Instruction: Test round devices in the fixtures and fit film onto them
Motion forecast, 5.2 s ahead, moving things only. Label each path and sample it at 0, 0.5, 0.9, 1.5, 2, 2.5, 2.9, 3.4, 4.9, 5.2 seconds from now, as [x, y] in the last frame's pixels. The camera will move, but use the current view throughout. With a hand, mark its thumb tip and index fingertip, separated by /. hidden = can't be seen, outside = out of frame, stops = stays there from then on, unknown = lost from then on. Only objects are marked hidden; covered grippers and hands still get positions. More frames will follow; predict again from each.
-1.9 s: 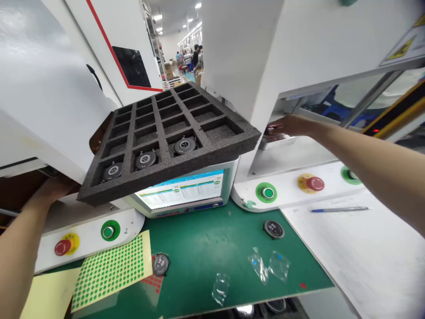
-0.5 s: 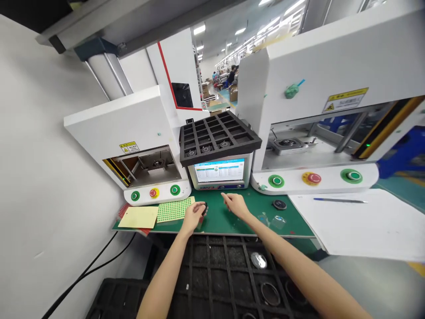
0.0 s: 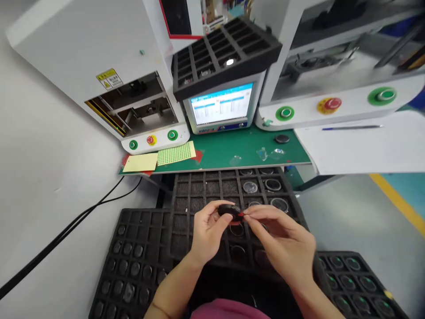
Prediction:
round black smartwatch body: [230, 213] [244, 246] [246, 240] [244, 231] [204, 217] [210, 222] [211, 225] [224, 225] [226, 223] [220, 218]
clear protective film: [236, 160] [236, 160] [236, 160] [236, 160] [236, 160] [236, 162] [232, 163] [231, 234] [227, 225] [221, 218]
left hand: [235, 214]/[235, 207] [246, 247]/[252, 238] [247, 239]/[254, 231] [240, 226]/[244, 220] [203, 209]/[206, 212] [208, 215]/[208, 219] [213, 219]/[215, 221] [214, 217]/[229, 224] [223, 219]/[232, 221] [222, 216]/[222, 216]
right hand: [246, 216]/[247, 220] [257, 247]/[260, 251] [259, 240]/[260, 236] [261, 233]/[259, 240] [237, 156]/[241, 151] [239, 152]/[242, 148] [235, 160]/[237, 151] [237, 229]/[238, 213] [232, 224]/[246, 212] [274, 224]/[299, 222]

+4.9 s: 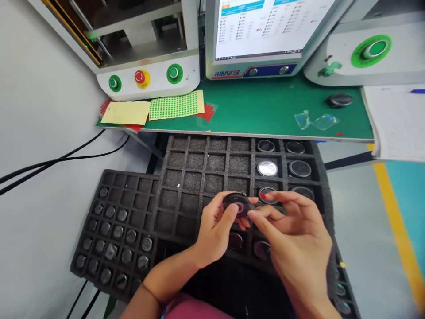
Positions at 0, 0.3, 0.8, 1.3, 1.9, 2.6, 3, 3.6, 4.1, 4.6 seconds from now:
round black smartwatch body: [237, 206] [225, 194] [238, 186] stops
round black smartwatch body: [339, 100] [339, 100] [339, 100] [349, 86] [333, 170] [265, 232] [273, 234] [281, 230] [237, 192] [251, 187]
clear protective film: [242, 210] [227, 196] [239, 186] hidden hidden hidden hidden hidden hidden hidden
clear film with blue tab: [325, 121] [325, 121] [325, 121] [325, 121] [325, 121] [325, 121] [325, 121] [325, 121] [325, 121] [323, 182]
left hand: [240, 202]/[246, 203] [231, 195]/[229, 194] [243, 196]/[246, 189] [363, 94]/[353, 89] [399, 167]/[364, 166] [269, 235]/[284, 230] [271, 239]/[287, 231] [274, 229]/[287, 223] [245, 191]/[240, 187] [263, 182]/[255, 182]
right hand: [250, 209]/[276, 195] [313, 216]/[357, 218] [337, 224]/[368, 225] [320, 215]/[329, 207] [419, 230]/outside [298, 250]/[396, 261] [302, 248]/[389, 253] [315, 251]/outside [353, 98]/[377, 78] [380, 131]/outside

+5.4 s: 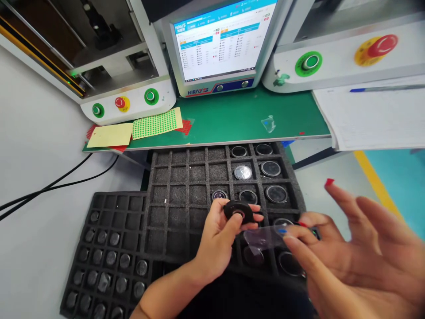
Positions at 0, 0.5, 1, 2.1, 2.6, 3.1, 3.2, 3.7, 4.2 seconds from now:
round black smartwatch body: [238, 213] [247, 217] [232, 200] [223, 175] stops
round black smartwatch body: [94, 215] [94, 215] [94, 215] [94, 215] [91, 224] [141, 221] [165, 236] [242, 247] [233, 230]
clear film with blue tab: [264, 237] [251, 223] [236, 202] hidden hidden hidden hidden hidden hidden
clear film with blue tab: hidden hidden hidden hidden hidden [146, 216] [171, 231] [244, 244] [239, 232]
left hand: [243, 209]/[240, 210] [240, 209]/[259, 209] [237, 202]/[240, 190] [116, 229]/[112, 225] [99, 217]/[95, 217] [133, 215]/[147, 209] [158, 232]/[180, 217] [234, 247]/[245, 224] [240, 221]/[245, 225]
right hand: [283, 232]/[359, 199] [270, 218]/[313, 187] [288, 207]/[345, 191] unknown

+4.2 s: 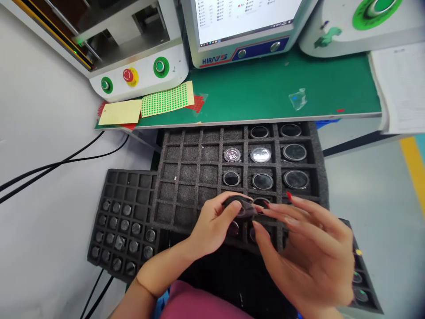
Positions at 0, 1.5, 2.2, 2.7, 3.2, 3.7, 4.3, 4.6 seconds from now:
round black smartwatch body: [238, 207] [244, 213] [247, 211] [247, 212] [227, 199] [239, 207] [240, 202] [241, 209]
clear film with blue tab: [245, 210] [252, 214] [254, 213] [254, 215] [233, 201] [247, 212] [248, 205] [245, 210]
left hand: [247, 199]/[252, 204] [250, 210]/[260, 209] [253, 215]/[247, 211] [257, 218]/[251, 211] [229, 202]/[225, 199] [241, 209]/[234, 206] [252, 213]/[241, 203] [255, 222]/[249, 210]
right hand: [259, 220]/[278, 218] [263, 229]/[249, 241] [265, 222]/[310, 209] unknown

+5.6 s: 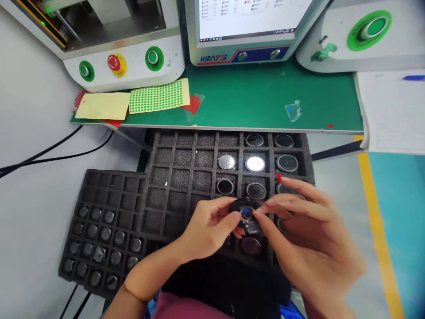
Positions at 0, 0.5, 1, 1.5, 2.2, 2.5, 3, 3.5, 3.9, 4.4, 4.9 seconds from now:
round black smartwatch body: [245, 214] [230, 201] [223, 206] [228, 231] [251, 247] [248, 246] [251, 252] [249, 249] [252, 258] [251, 239] [252, 244]
clear film with blue tab: [248, 220] [249, 112] [253, 114] stops
left hand: [255, 216]/[251, 218] [240, 196]/[233, 209] [233, 207]/[227, 209] [239, 231]/[240, 227] [246, 275]/[250, 228] [252, 285]/[255, 228] [254, 285]/[261, 230] [251, 280]/[259, 227] [253, 292]/[267, 239] [248, 235]/[255, 240] [266, 251]/[262, 251]
right hand: [261, 218]/[278, 212] [253, 107]/[266, 92] [280, 161]/[308, 150] [265, 243]/[311, 233] [270, 254]/[336, 263] [274, 266]/[297, 240] [270, 265]/[279, 221] [262, 259]/[271, 216] [268, 270]/[262, 205] [284, 241]/[292, 215] [263, 237]/[267, 218]

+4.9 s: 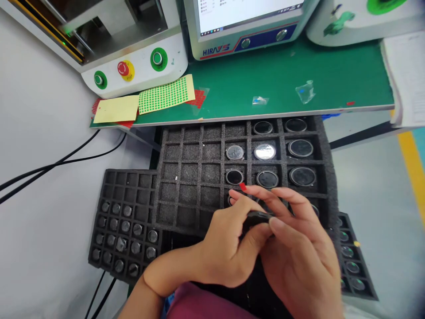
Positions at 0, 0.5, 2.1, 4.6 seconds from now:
round black smartwatch body: [259, 220] [272, 219] [277, 250] [187, 117]
round black smartwatch body: [127, 211] [127, 211] hidden [146, 230]
left hand: [273, 225]/[271, 228] [286, 232]/[283, 229] unknown
right hand: [269, 212]/[274, 195] [280, 212]/[288, 187] [252, 264]/[365, 266] [215, 227]/[233, 200]

